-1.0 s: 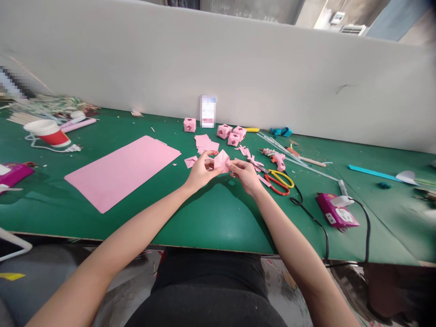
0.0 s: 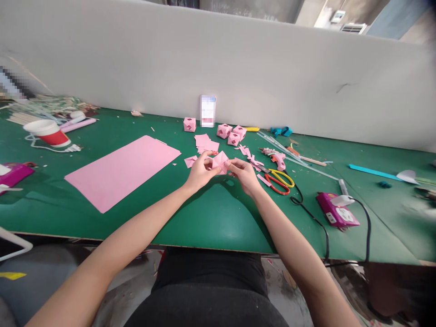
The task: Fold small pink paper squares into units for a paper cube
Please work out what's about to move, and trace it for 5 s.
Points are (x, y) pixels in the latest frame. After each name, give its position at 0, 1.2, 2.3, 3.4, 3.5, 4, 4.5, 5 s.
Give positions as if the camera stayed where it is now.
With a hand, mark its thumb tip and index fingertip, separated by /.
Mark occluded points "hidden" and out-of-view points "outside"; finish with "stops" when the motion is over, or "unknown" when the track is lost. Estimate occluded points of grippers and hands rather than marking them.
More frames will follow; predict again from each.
right hand: (224, 163)/(225, 165) (221, 164)/(224, 172) stops

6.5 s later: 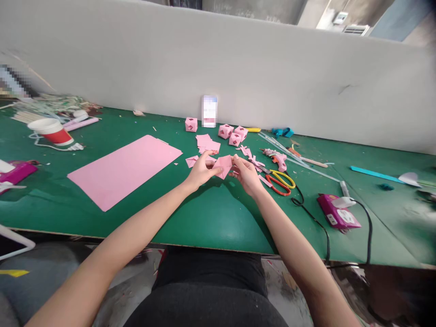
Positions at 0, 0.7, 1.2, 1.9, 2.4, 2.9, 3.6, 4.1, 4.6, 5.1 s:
right hand: (234, 156)/(228, 163) (225, 173)/(226, 169) (223, 171)/(229, 173) (227, 164)/(227, 166) (229, 163)/(229, 166) (230, 163)/(231, 166) (224, 167)/(228, 170) (224, 167)/(228, 171) (223, 168)/(227, 174) (224, 165)/(226, 174)

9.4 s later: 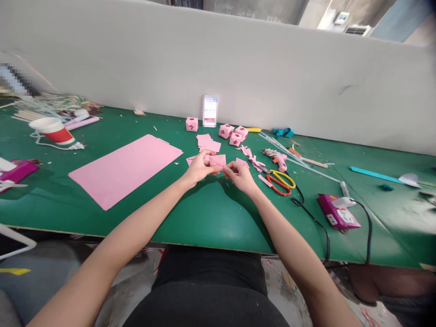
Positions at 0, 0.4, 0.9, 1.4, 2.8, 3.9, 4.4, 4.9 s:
pink folded paper unit: (217, 162) (215, 160) (200, 155) (204, 159) (201, 149) stops
pink creased paper square: (240, 162) (240, 162) (240, 162) (239, 166) (224, 161) (219, 167) stops
left hand: (224, 168)/(216, 155) (221, 168)/(213, 152) (208, 157)/(197, 143) (205, 160)/(204, 146) (228, 175)/(225, 157) (215, 166)/(218, 160) (216, 167)/(219, 160) unknown
right hand: (221, 166)/(225, 172) (222, 163)/(224, 170) (245, 156)/(244, 157) (239, 168)/(242, 161) (230, 162)/(231, 160) unknown

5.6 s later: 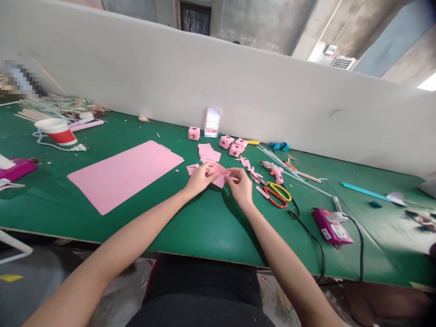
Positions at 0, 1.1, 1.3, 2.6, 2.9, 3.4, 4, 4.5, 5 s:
pink creased paper square: (219, 174) (220, 173) (220, 172) (230, 175) (232, 173) (232, 174) (231, 173) (227, 174) (225, 174)
right hand: (227, 175)/(229, 171) (228, 171)/(226, 171) (224, 172)/(220, 173) (224, 173)/(223, 173) (226, 172)/(224, 173) (225, 172)/(225, 176) (225, 172)/(225, 176) (224, 173)/(223, 176) (224, 174)/(225, 179)

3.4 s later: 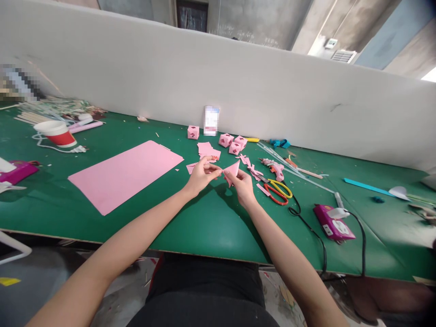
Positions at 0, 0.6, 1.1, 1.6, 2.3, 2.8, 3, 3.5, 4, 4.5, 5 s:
right hand: (225, 171)/(225, 174) (224, 170)/(225, 174) (224, 172)/(223, 175) (224, 173)/(225, 177) (230, 170)/(229, 168) (230, 169)/(230, 172) (230, 169)/(230, 171) (235, 165)/(233, 165) (235, 164)/(235, 166) (237, 164)/(238, 167) (237, 165)/(240, 171)

